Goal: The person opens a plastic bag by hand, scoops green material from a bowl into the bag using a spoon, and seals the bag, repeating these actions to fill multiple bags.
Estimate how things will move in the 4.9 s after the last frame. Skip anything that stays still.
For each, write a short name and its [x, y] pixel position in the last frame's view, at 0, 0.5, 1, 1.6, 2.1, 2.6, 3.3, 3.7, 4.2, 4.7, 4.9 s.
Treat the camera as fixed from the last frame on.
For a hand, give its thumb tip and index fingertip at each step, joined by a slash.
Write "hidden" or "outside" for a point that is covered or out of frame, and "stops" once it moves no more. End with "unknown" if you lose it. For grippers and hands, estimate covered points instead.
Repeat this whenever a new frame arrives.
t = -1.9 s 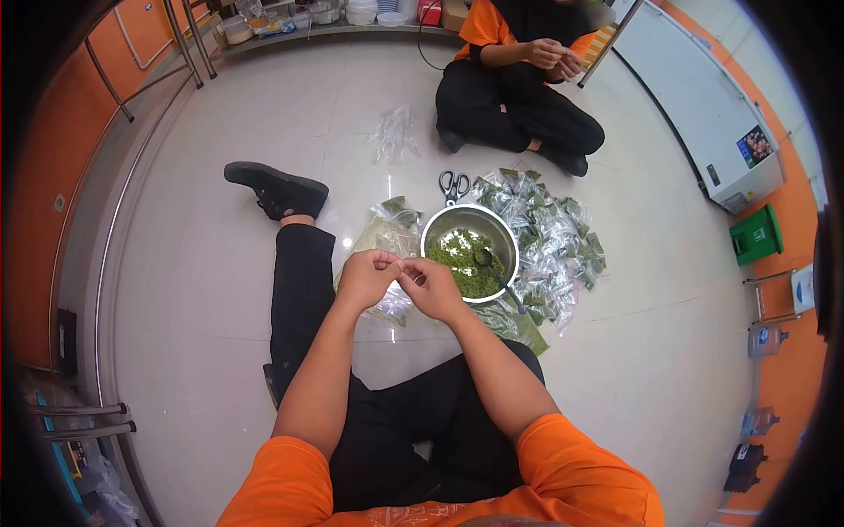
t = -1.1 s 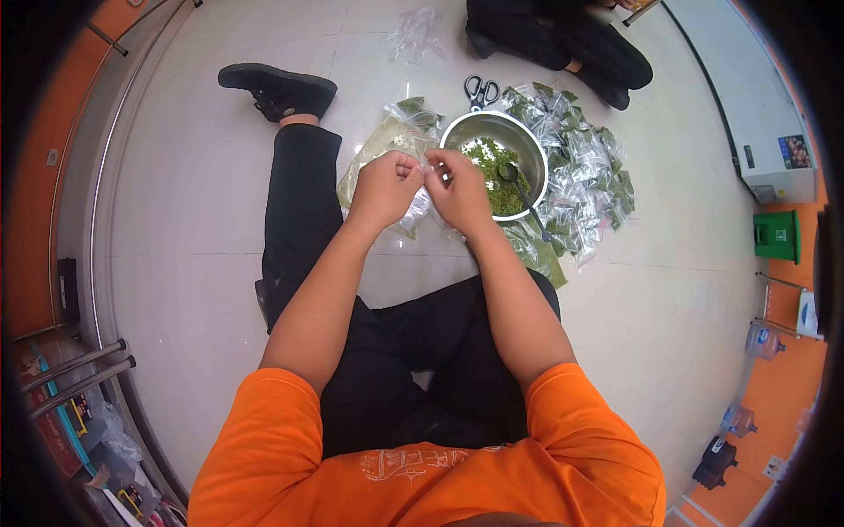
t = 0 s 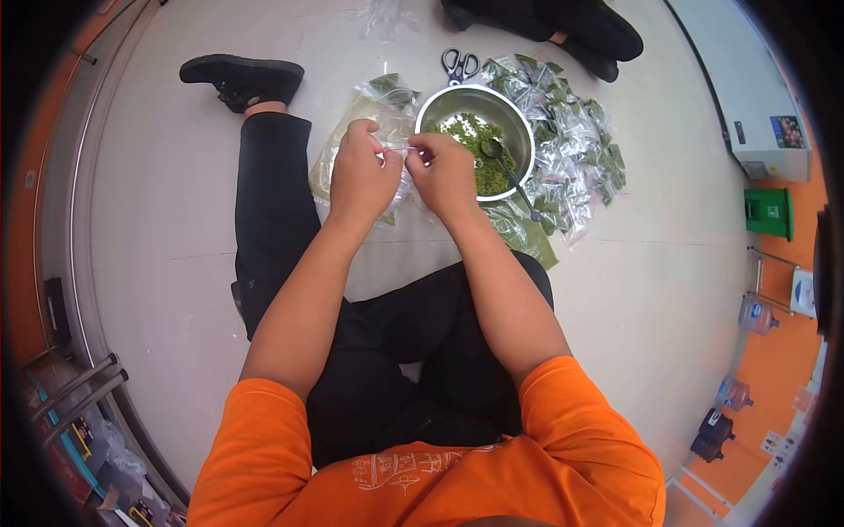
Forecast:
black spoon: [510, 177] [510, 177] [510, 177] [510, 177] [511, 157] [514, 152] [468, 175] [489, 169] [500, 165] [537, 149] [541, 154]
small clear plastic bag: [397, 149] [402, 152] [393, 145] [395, 167] [402, 164] [391, 158] [391, 155] [396, 156] [405, 155] [455, 135] [479, 128]
left hand: [391, 154]/[374, 128] [404, 142]/[375, 96] [382, 135]/[355, 105] [403, 183]/[395, 154] [417, 172]/[397, 159] [406, 164]/[386, 155] [404, 165]/[385, 155] [408, 165]/[391, 154] [420, 165]/[401, 154] [461, 147]/[445, 135] [478, 142]/[464, 126]
right hand: [411, 151]/[411, 142] [424, 147]/[425, 137] [422, 142]/[422, 137] [403, 164]/[402, 157] [510, 168]/[516, 156] [527, 164]/[533, 162] [488, 180]/[486, 175] [523, 165]/[513, 170] [539, 177]/[526, 175] [581, 178]/[566, 174] [586, 181]/[572, 178]

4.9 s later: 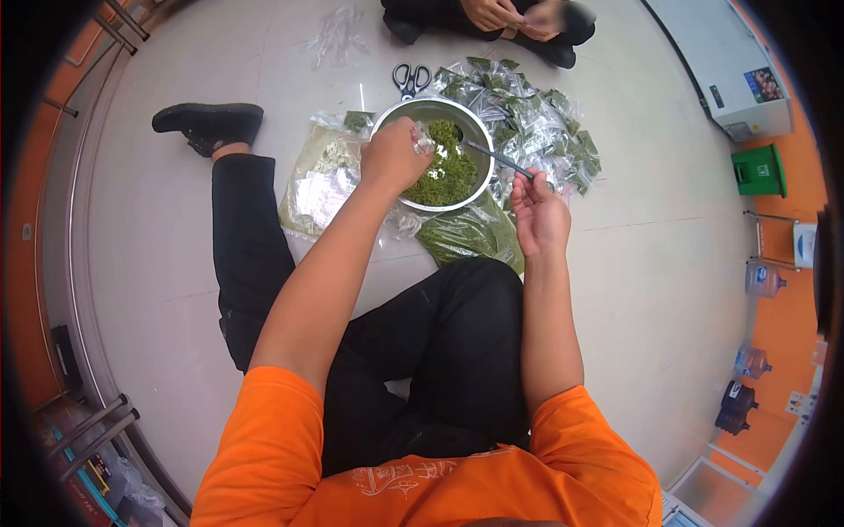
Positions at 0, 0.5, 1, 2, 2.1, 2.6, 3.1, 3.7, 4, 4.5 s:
black spoon: [492, 154] [498, 159] [490, 152] [498, 160] [490, 164] [465, 179] stops
small clear plastic bag: [422, 140] [443, 144] [434, 135] [344, 103] [335, 115] [321, 122] stops
small clear plastic bag: hidden hidden hidden hidden hidden [313, 189] [332, 187] [333, 181] [345, 187] [345, 189]
left hand: [426, 153]/[411, 140] [443, 164]/[430, 143] [457, 147]/[436, 141] [365, 97]/[339, 93] [354, 114]/[328, 112] [323, 193]/[320, 192] [311, 180]/[316, 171] [313, 173]/[293, 159] [340, 180]/[335, 180] [338, 183]/[335, 181]
right hand: [543, 173]/[528, 172] [535, 166]/[526, 163] [530, 176]/[526, 168] [529, 175]/[524, 171] [522, 175]/[517, 171] [487, 184]/[497, 167] [346, 193]/[353, 179] [354, 170]/[355, 172] [344, 185]/[349, 181] [345, 188]/[350, 190]

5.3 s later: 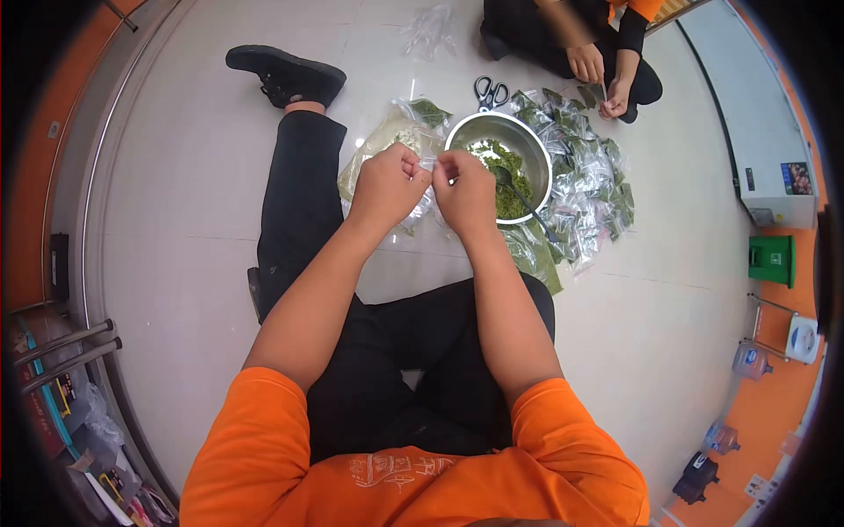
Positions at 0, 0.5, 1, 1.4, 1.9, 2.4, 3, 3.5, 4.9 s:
black spoon: [525, 203] [525, 203] [525, 203] [525, 203] [525, 203] [522, 200] [519, 197] [485, 181] [512, 185]
left hand: [423, 171]/[414, 164] [420, 171]/[416, 156] [417, 173]/[418, 152] [431, 177]/[440, 154] [417, 181]/[426, 147] [439, 202]/[447, 155] [438, 187]/[433, 165] [440, 191]/[434, 168] [450, 190]/[441, 169]
right hand: [435, 170]/[439, 162] [442, 174]/[440, 163] [436, 171]/[441, 162] [449, 172]/[455, 166] [441, 175]/[443, 165] [444, 179]/[449, 177] [541, 216]/[553, 220] [504, 194]/[506, 188] [554, 200]/[542, 199]

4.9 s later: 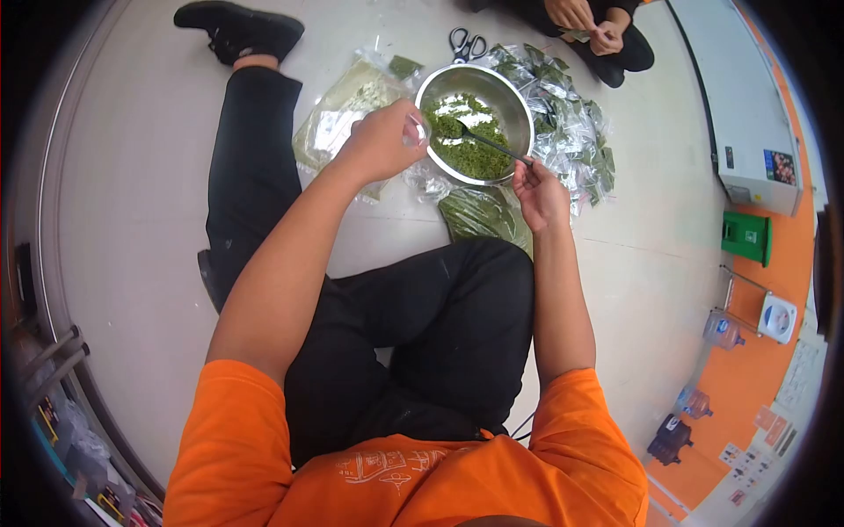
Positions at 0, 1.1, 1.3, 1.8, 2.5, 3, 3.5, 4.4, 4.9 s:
black spoon: [491, 144] [561, 152] [562, 147] [571, 156] [500, 163] stops
small clear plastic bag: [414, 130] [500, 115] [498, 112] [482, 102] [391, 46] hidden hidden hidden hidden
small clear plastic bag: hidden hidden hidden hidden [359, 129] [376, 130] [388, 121] [402, 114] [399, 120]
left hand: [423, 148]/[413, 124] [514, 138]/[498, 116] [516, 134]/[501, 111] [495, 111]/[483, 93] [360, 134]/[350, 128] [366, 113]/[377, 110] [343, 117]/[323, 94] [405, 108]/[393, 102] [399, 108]/[392, 108]
right hand: [538, 161]/[524, 159] [586, 187]/[579, 177] [593, 188]/[585, 176] [601, 195]/[593, 182] [538, 176]/[546, 161] [405, 118]/[399, 113] [406, 114]/[406, 116] [412, 107]/[416, 109] [402, 117]/[405, 119]

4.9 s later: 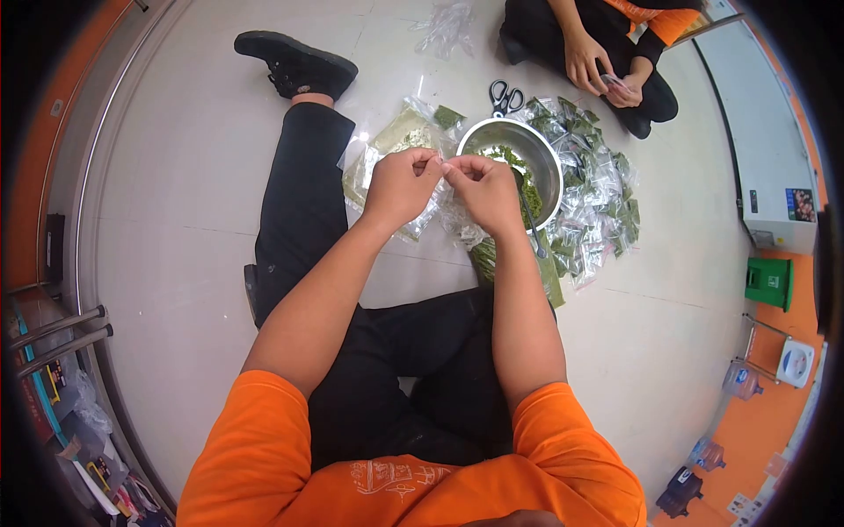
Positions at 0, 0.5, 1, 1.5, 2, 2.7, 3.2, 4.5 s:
small clear plastic bag: [442, 171] [444, 173] [444, 160] [435, 159] [449, 163] [475, 166] [456, 188] [437, 171]
left hand: [442, 161]/[436, 160] [439, 169]/[431, 170] [435, 163]/[423, 156] [424, 162]/[418, 143] [435, 174]/[433, 147] [439, 145]/[432, 138] [465, 219]/[463, 161] [442, 184]/[431, 167]
right hand: [444, 170]/[447, 171] [451, 167]/[454, 162] [456, 165]/[458, 155] [449, 169]/[450, 153] [462, 168]/[463, 153] [487, 168]/[498, 164] [464, 193]/[471, 185] [543, 234]/[566, 226]

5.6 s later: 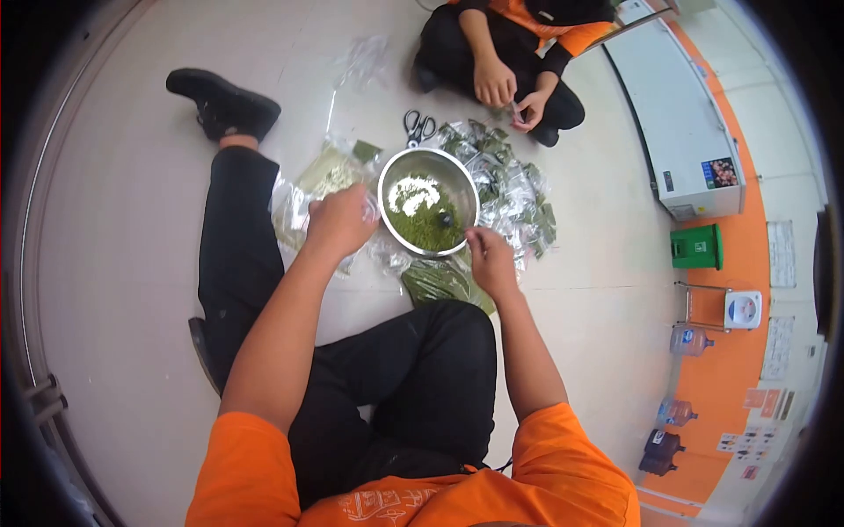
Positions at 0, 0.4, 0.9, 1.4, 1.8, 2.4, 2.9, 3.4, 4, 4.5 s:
black spoon: [460, 229] [435, 221] [466, 214] [495, 219] [498, 222] [466, 230] [455, 231] stops
small clear plastic bag: [369, 209] [370, 209] [403, 198] [444, 196] [448, 190] [429, 190] [362, 151] [369, 146] hidden hidden
small clear plastic bag: [289, 206] [289, 206] [289, 206] [289, 206] [289, 206] [289, 206] [289, 206] [297, 205] [343, 207] [347, 201]
left hand: [374, 221]/[361, 204] [373, 221]/[361, 206] [412, 208]/[398, 196] [446, 208]/[435, 190] [456, 205]/[442, 186] [440, 195]/[430, 182] [363, 174]/[333, 146] [305, 198]/[305, 175] [326, 202]/[326, 202] [340, 185]/[338, 176]
right hand: [470, 235]/[470, 233] [458, 215]/[450, 221] [502, 232]/[492, 229] [532, 239]/[522, 232] [526, 247]/[520, 236] [494, 243]/[489, 239] [484, 248]/[480, 243] [478, 224]/[485, 211] [361, 221]/[365, 203] [366, 207]/[366, 206]

